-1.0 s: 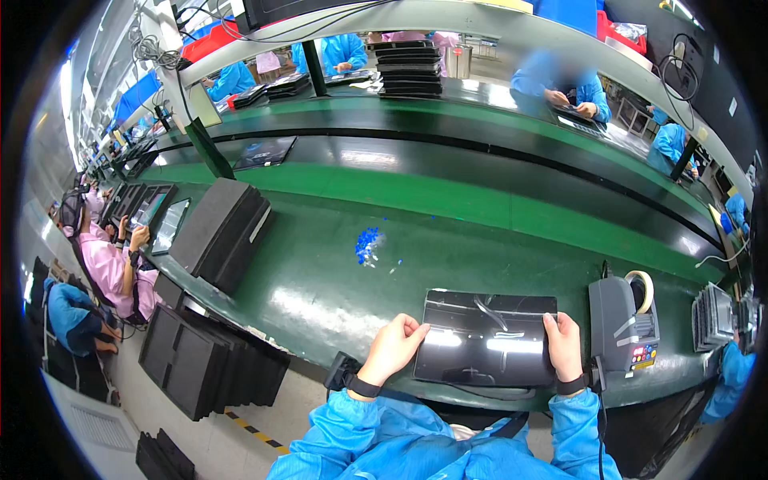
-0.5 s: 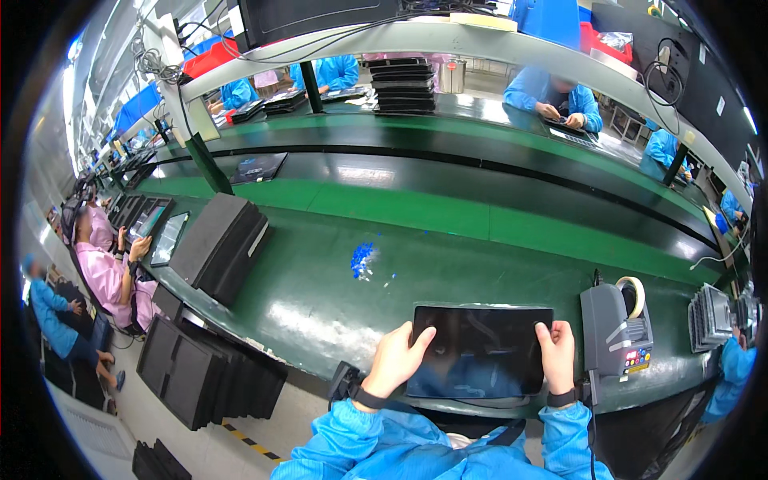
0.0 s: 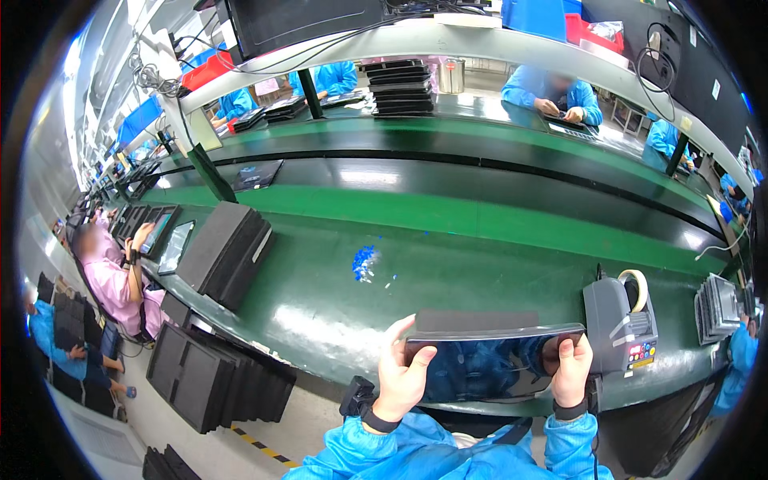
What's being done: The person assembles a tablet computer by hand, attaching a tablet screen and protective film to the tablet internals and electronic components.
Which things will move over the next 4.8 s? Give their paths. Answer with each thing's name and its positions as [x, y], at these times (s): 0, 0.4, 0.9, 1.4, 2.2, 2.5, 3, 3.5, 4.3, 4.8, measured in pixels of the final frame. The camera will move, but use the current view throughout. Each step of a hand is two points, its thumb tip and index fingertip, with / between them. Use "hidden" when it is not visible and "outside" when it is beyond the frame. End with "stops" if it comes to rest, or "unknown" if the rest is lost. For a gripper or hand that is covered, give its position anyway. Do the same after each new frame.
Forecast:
black tablet computer: [490, 364] [470, 364] [484, 363] [483, 364] [473, 359] [498, 340] [514, 334] [497, 360] [465, 394] [455, 385]
small white tape piece: hidden [628, 374] [659, 375] [593, 365] [456, 328] [440, 308] [442, 323] [432, 393] hidden hidden
left hand: [433, 348]/[415, 321] [422, 345]/[406, 334] [438, 346]/[426, 333] [450, 342]/[438, 326] [436, 336]/[423, 321] [424, 317]/[412, 308] [434, 333]/[424, 330] [409, 355]/[385, 331] [458, 342]/[462, 343] [444, 335]/[447, 335]
right hand: [569, 342]/[558, 341] [613, 373]/[609, 370] [656, 373]/[648, 375] [477, 336]/[489, 322] [491, 353]/[497, 340] [480, 411]/[481, 388] [543, 369]/[547, 348] [537, 370]/[546, 348] [550, 348]/[537, 366] [630, 373]/[620, 378]

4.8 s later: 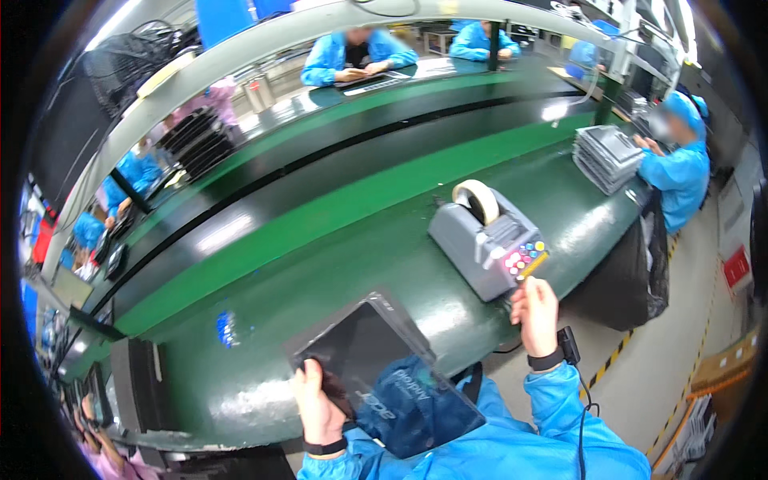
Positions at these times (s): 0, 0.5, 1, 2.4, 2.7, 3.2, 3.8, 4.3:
black tablet computer: [386, 378] [387, 377] [378, 376] [264, 221] stops
dark gray foam sheet: [324, 330] [324, 330] [324, 330] [324, 330] [324, 330] [152, 428] [116, 385] [117, 390]
small white tape piece: hidden [383, 442] [380, 438] [304, 221] stops
small clear tape piece: [526, 280] [391, 322] [386, 321] hidden hidden hidden hidden hidden
left hand: [309, 360]/[316, 357] [316, 365]/[318, 355] [310, 366]/[311, 358] [251, 237]/[260, 242] [259, 354]/[268, 356] [187, 460]/[192, 448] [118, 414]/[120, 413] [147, 430]/[139, 425]
right hand: [532, 277]/[526, 288] [395, 325]/[412, 323] [394, 322]/[397, 320] [474, 330]/[479, 341] [439, 327]/[441, 321] [370, 331]/[363, 320] [377, 322]/[373, 323] [376, 330]/[372, 331]

